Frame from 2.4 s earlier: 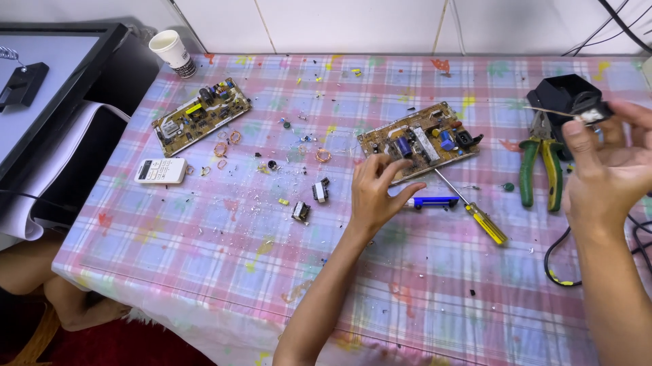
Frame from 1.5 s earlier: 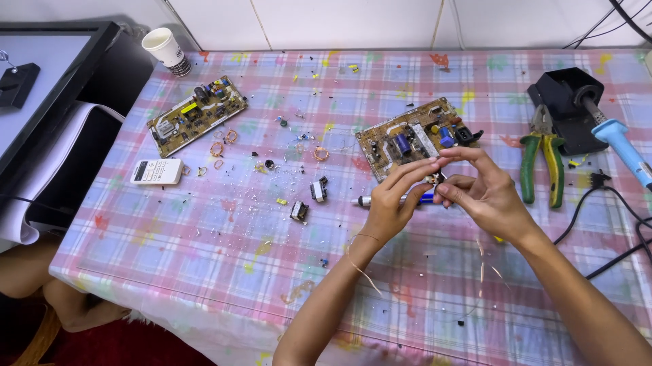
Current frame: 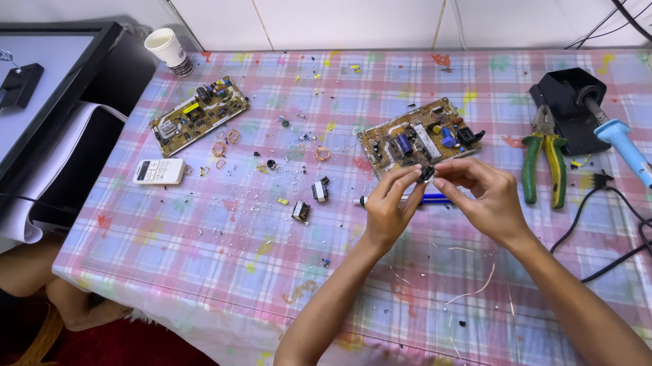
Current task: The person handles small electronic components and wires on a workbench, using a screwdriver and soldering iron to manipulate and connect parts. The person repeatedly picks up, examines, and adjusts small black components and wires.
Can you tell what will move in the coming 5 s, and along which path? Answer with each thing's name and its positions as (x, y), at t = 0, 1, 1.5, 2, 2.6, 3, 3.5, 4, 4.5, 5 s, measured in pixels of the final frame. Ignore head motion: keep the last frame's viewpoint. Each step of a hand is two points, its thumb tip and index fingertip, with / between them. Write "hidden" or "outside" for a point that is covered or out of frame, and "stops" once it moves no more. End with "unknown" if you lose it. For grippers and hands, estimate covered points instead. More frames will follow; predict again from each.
small black transformer with copper wire: (426, 174) (433, 178) (432, 172) (426, 179) (433, 172) (442, 163) (447, 164) (469, 146) (448, 162) (467, 149)
left hand: (425, 178)/(422, 172) (426, 180)/(430, 182) (426, 179)/(425, 174) (417, 179)/(423, 182) (434, 191)/(432, 185) (432, 185)/(434, 178) (438, 188)/(438, 177) (448, 206)/(442, 207) (415, 176)/(428, 166) (417, 188)/(445, 179)
right hand: (438, 179)/(437, 167) (429, 189)/(433, 161) (437, 179)/(432, 164) (428, 185)/(428, 172) (441, 176)/(438, 166) (448, 168)/(447, 158) (449, 168)/(442, 161) (475, 148)/(474, 138) (451, 170)/(452, 152) (475, 152)/(471, 138)

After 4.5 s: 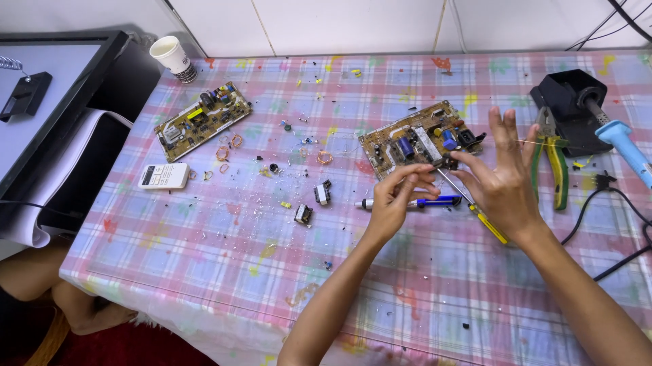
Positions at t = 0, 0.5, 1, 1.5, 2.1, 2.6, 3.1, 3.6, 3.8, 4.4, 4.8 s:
small black transformer with copper wire: (450, 163) (469, 150) (433, 163) (462, 155) (479, 150) (486, 144) (452, 164) (496, 132) (487, 137) (472, 144) (538, 106)
left hand: (417, 177)/(430, 167) (419, 189)/(447, 179) (423, 176)/(436, 176) (419, 178)/(429, 183) (385, 169)/(396, 170) (353, 158)/(351, 149) (410, 181)/(411, 177) (326, 161)/(344, 158) (339, 161)/(329, 144) (374, 164)/(382, 162) (327, 154)/(341, 154)
right hand: (453, 171)/(453, 153) (476, 153)/(473, 139) (462, 163)/(451, 153) (460, 171)/(462, 146) (471, 158)/(477, 137) (478, 151)/(485, 130) (453, 176)/(448, 152) (487, 146)/(498, 121) (480, 149)/(489, 125) (469, 157)/(477, 133) (530, 114)/(545, 97)

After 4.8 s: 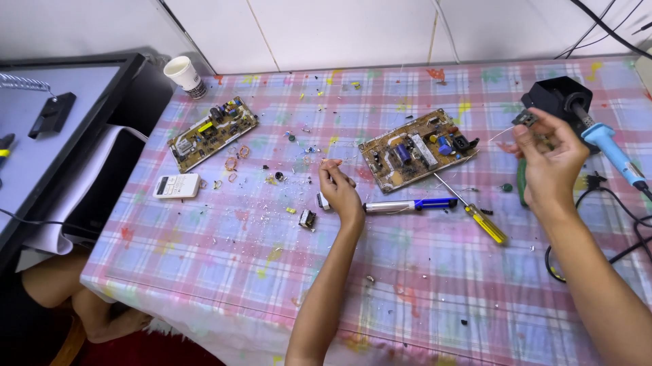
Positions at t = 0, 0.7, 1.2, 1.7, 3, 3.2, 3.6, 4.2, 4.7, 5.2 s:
small black transformer with copper wire: (525, 119) (467, 105) (443, 119) (447, 115) (461, 106) (467, 108) (459, 106) (457, 105) (462, 108) (460, 117)
left hand: (328, 164)/(342, 164) (460, 108)/(482, 72) (443, 129)/(453, 105) (448, 128)/(449, 86) (456, 113)/(451, 112) (458, 115)/(457, 116) (449, 113)/(450, 114) (442, 108)/(449, 110) (442, 116)/(450, 115) (443, 118)/(452, 120)
right hand: (517, 126)/(531, 111) (467, 116)/(481, 79) (467, 128)/(468, 114) (468, 129)/(466, 124) (471, 116)/(470, 116) (480, 115)/(479, 115) (467, 120)/(469, 112) (461, 121)/(481, 92) (466, 119)/(484, 92) (461, 127)/(465, 103)

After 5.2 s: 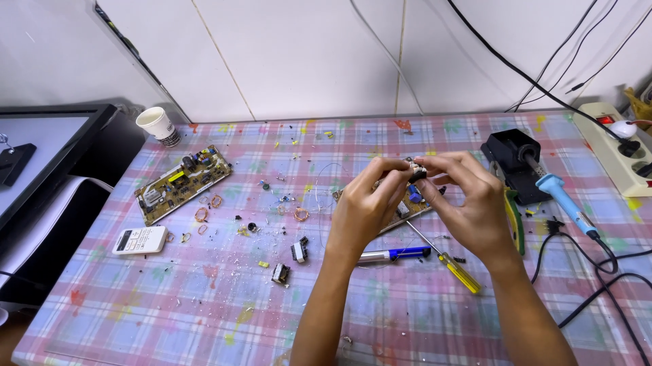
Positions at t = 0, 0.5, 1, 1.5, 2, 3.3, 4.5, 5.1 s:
small black transformer with copper wire: (417, 172) (412, 184) (412, 190) (413, 196) (382, 182) (375, 200) (354, 181) (348, 177)
left hand: (401, 173)/(410, 176) (418, 195)/(411, 173) (412, 199)/(412, 179) (411, 209)/(419, 188) (387, 190)/(390, 182) (385, 212)/(382, 201) (360, 191)/(359, 175) (358, 190)/(354, 168)
right hand: (419, 181)/(420, 159) (425, 183)/(424, 180) (447, 180)/(455, 166) (456, 191)/(459, 140) (469, 163)/(453, 138) (541, 165)/(556, 163) (596, 134)/(618, 123) (523, 151)/(526, 153)

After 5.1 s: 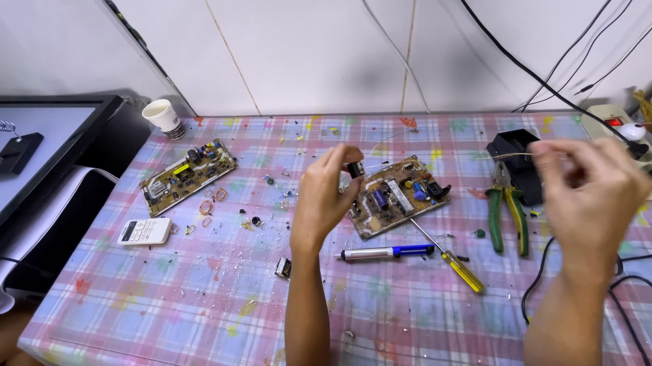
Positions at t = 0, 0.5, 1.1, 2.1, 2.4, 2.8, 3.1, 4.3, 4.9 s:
small black transformer with copper wire: (356, 170) (365, 179) (364, 174) (386, 175) (389, 167) (393, 164) (405, 172) (398, 176) (405, 176)
left hand: (365, 183)/(362, 161) (368, 193)/(371, 172) (369, 188)/(368, 165) (392, 182)/(391, 165) (398, 177)/(393, 157) (394, 174)/(395, 150) (409, 181)/(405, 159) (405, 187)/(408, 163) (405, 184)/(413, 166)
right hand: (532, 148)/(536, 150) (481, 192)/(477, 179) (499, 202)/(491, 194) (511, 169)/(507, 154) (451, 177)/(444, 173) (414, 171)/(413, 164) (418, 169)/(417, 168) (416, 182)/(415, 164) (417, 184)/(412, 178)

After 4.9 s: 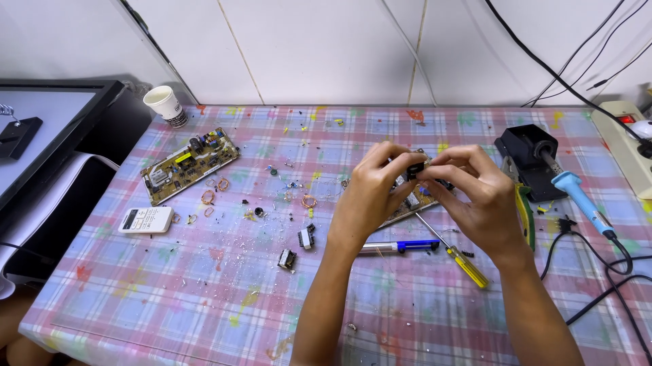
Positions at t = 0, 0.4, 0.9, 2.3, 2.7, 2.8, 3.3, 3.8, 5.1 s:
small black transformer with copper wire: (415, 171) (405, 165) (415, 176) (393, 177) (379, 151) (412, 171) (352, 161) (362, 164) (338, 171)
left hand: (414, 179)/(424, 160) (405, 171)/(413, 155) (404, 184)/(425, 166) (397, 190)/(399, 172) (394, 163)/(390, 144) (418, 181)/(417, 154) (362, 171)/(360, 155) (368, 174)/(359, 164) (345, 182)/(341, 168)
right hand: (427, 179)/(423, 173) (417, 196)/(418, 190) (457, 189)/(456, 168) (504, 155)/(539, 112) (448, 183)/(444, 149) (436, 182)/(432, 160) (619, 138)/(593, 145) (539, 211)/(557, 141) (609, 143)/(608, 148)

